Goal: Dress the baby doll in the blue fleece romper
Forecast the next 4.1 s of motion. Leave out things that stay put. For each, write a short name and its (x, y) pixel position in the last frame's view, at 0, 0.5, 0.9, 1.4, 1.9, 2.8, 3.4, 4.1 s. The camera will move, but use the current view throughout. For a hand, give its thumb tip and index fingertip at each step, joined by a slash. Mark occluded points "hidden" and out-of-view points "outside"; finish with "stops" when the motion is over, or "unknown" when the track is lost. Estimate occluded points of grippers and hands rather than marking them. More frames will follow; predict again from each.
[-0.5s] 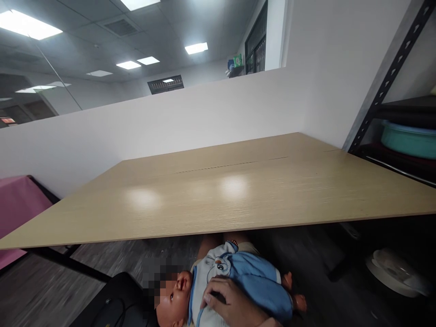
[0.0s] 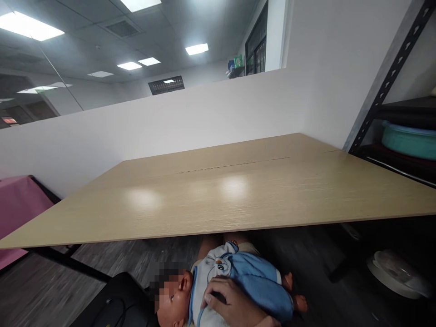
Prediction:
left hand: (232, 297)/(237, 305) (233, 297)/(237, 307) (222, 290)/(224, 305) (219, 287)/(229, 303) (230, 298)/(240, 307) (194, 281)/(215, 282) (205, 284)/(224, 289) (201, 286)/(226, 285)

